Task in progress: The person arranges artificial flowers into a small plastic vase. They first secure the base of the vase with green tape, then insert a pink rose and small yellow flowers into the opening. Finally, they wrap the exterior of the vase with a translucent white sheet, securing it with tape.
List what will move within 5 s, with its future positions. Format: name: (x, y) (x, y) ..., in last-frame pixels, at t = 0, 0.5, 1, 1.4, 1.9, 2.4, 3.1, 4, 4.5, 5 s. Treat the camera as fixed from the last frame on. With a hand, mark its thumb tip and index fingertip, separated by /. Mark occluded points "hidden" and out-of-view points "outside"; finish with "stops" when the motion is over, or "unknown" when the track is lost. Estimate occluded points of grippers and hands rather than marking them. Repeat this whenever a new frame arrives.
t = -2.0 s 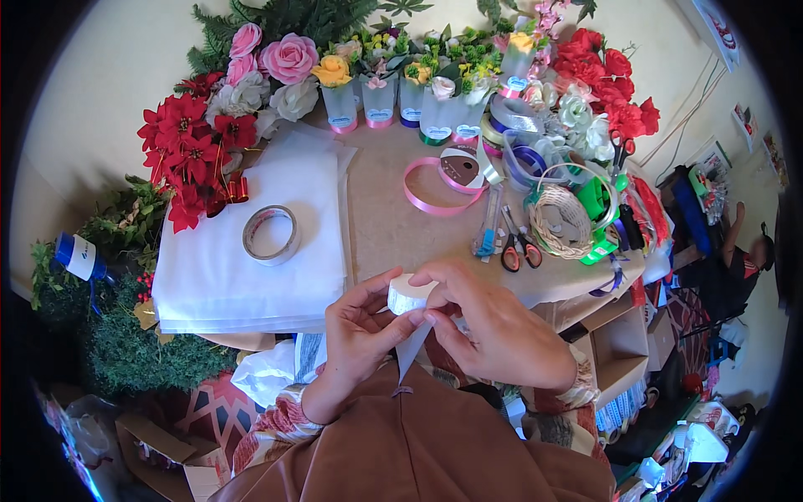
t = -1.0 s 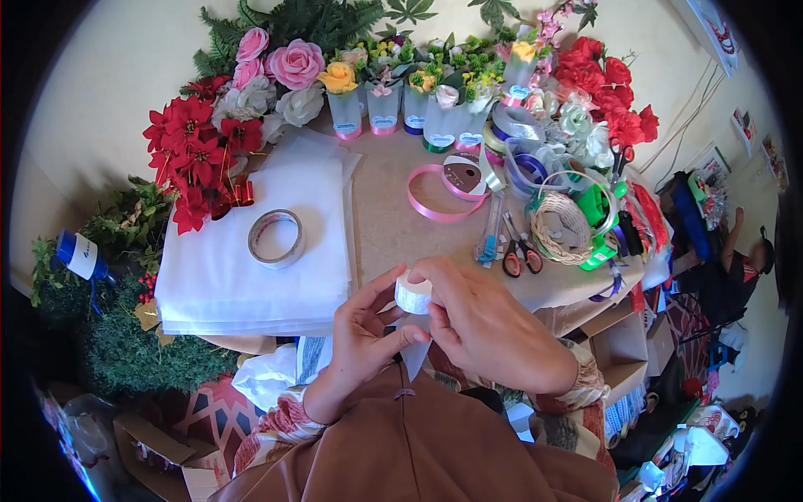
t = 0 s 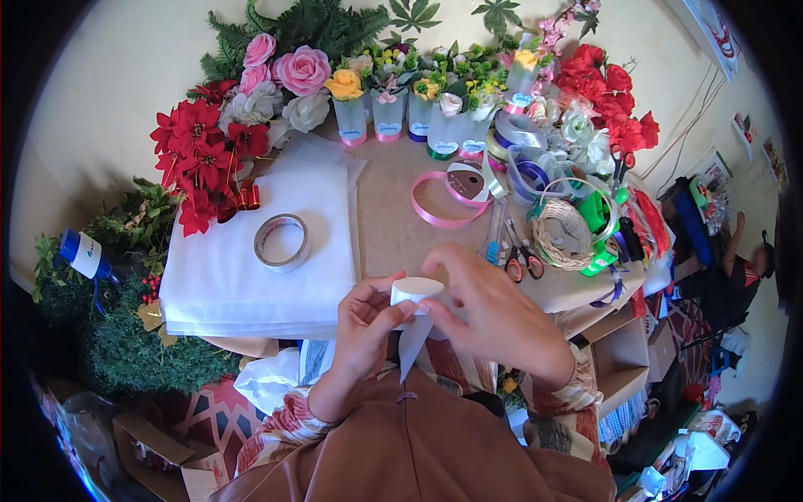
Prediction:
translucent white plastic sheet: (413, 338) (415, 344) (415, 351) (415, 354) (422, 349) (431, 357) (427, 354) (417, 355) (420, 355) (423, 350)
white foam disc: (415, 294) (420, 305) (410, 304) (413, 307) (423, 305) (420, 307) (413, 308) (406, 309) (412, 312) (421, 304)
left hand: (407, 309)/(402, 278) (398, 307)/(410, 282) (378, 298)/(389, 295) (379, 295)/(400, 295) (390, 295)/(406, 291) (419, 331)/(406, 298) (401, 320)/(411, 298) (400, 323)/(419, 298) (386, 325)/(426, 297) (388, 301)/(422, 292)
right hand: (436, 303)/(438, 268) (443, 328)/(445, 288) (446, 325)/(458, 318) (441, 325)/(453, 318) (442, 327)/(460, 315) (434, 329)/(454, 312) (436, 326)/(444, 303) (437, 321)/(443, 302) (441, 322)/(453, 310) (442, 319)/(457, 307)

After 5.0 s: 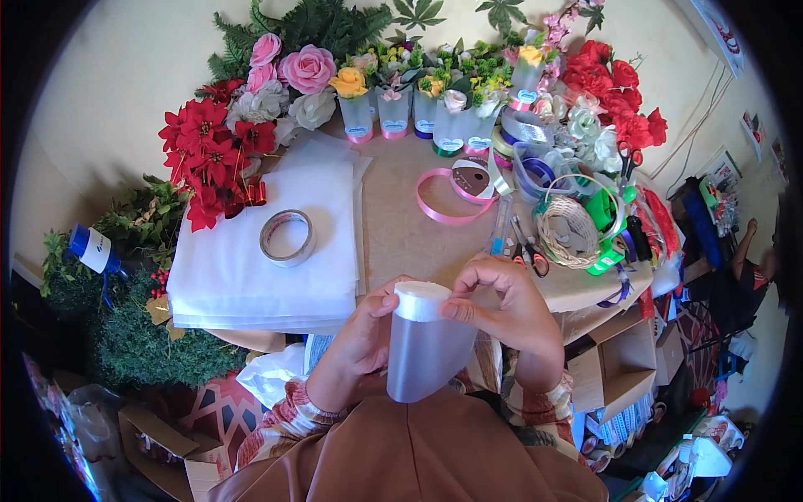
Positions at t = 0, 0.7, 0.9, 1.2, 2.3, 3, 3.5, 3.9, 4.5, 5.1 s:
translucent white plastic sheet: (423, 346) (414, 348) (413, 354) (413, 363) (430, 338) (419, 304) (410, 286) (401, 293) (399, 316) (399, 331)
white foam disc: (422, 300) (407, 301) (407, 307) (406, 317) (418, 292) (403, 254) (396, 233) (385, 244) (387, 267) (394, 280)
left hand: (388, 296)/(424, 288) (387, 315)/(421, 288) (380, 323)/(425, 295) (372, 334)/(427, 302) (415, 335)/(395, 284) (384, 258)/(403, 246) (382, 235)/(406, 226) (380, 255)/(398, 235) (373, 293)/(398, 248) (366, 304)/(415, 258)
right hand: (441, 315)/(458, 303) (443, 314)/(456, 302) (437, 323)/(451, 307) (435, 329)/(448, 306) (435, 317)/(455, 288) (431, 252)/(435, 249) (420, 231)/(428, 229) (409, 251)/(419, 245) (417, 279)/(428, 272) (409, 304)/(412, 251)

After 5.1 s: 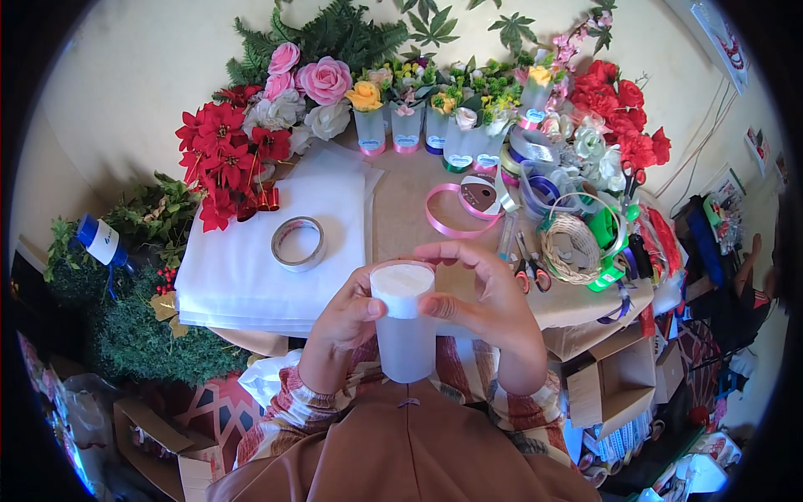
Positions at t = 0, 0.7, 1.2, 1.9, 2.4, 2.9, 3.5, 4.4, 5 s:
translucent white plastic sheet: (405, 336) (417, 307) (419, 304) (418, 280) (415, 280) (411, 301) (423, 307) (439, 327) (444, 338)
white foam disc: (403, 287) (419, 261) (412, 257) (412, 233) (410, 235) (405, 258) (418, 265) (438, 284) (446, 290)
left hand: (376, 308)/(423, 268) (402, 277)/(400, 258) (414, 281)/(398, 259) (412, 246)/(408, 228) (408, 243)/(409, 232) (396, 271)/(407, 254) (409, 281)/(417, 261) (429, 296)/(437, 277) (448, 313)/(437, 278)
right hand: (417, 310)/(421, 261) (425, 280)/(447, 223) (419, 271)/(444, 225) (432, 231)/(450, 215) (435, 237)/(440, 232) (638, 254)/(635, 257) (623, 263)/(616, 263) (579, 293)/(580, 285) (479, 319)/(469, 275)

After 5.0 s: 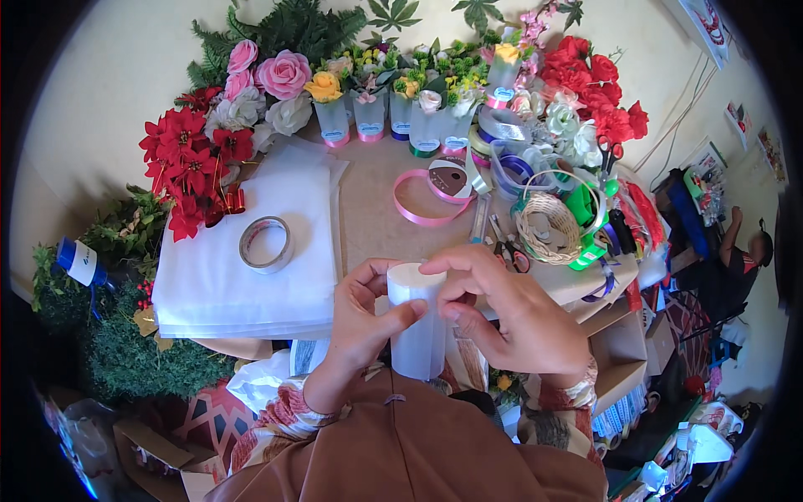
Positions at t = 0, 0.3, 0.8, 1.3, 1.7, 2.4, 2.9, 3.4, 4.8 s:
translucent white plastic sheet: (418, 333) (417, 333) (417, 332) (416, 326) (418, 325) (424, 327) (409, 295) (421, 253) (430, 252)
white foam disc: (415, 282) (415, 281) (415, 279) (414, 276) (414, 276) (417, 279) (390, 251) (367, 257) (419, 295)
left hand: (421, 305)/(408, 269) (423, 307)/(402, 268) (428, 308)/(398, 264) (429, 307)/(394, 261) (425, 302)/(399, 263) (416, 294)/(425, 273) (381, 260)/(398, 238) (367, 278)/(371, 235) (432, 313)/(401, 265)
right hand: (452, 311)/(436, 266) (450, 305)/(433, 261) (447, 301)/(435, 259) (448, 296)/(444, 254) (447, 294)/(447, 249) (436, 288)/(446, 238) (461, 253)/(470, 226) (454, 280)/(466, 267) (459, 256)/(466, 240)

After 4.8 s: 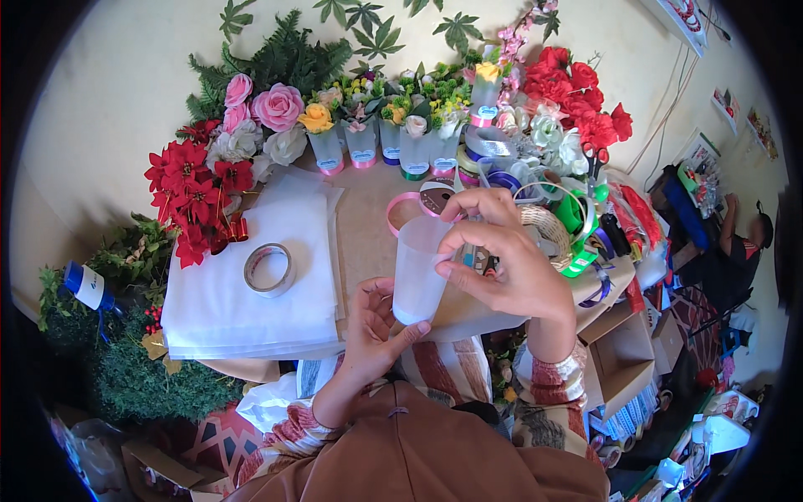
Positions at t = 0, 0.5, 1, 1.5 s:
left hand: (427, 327)/(396, 283) (429, 331)/(396, 284) (428, 328)/(391, 279) (415, 298)/(414, 259)
right hand: (447, 271)/(452, 256) (447, 267)/(454, 252) (445, 266)/(449, 252) (445, 289)/(442, 271)

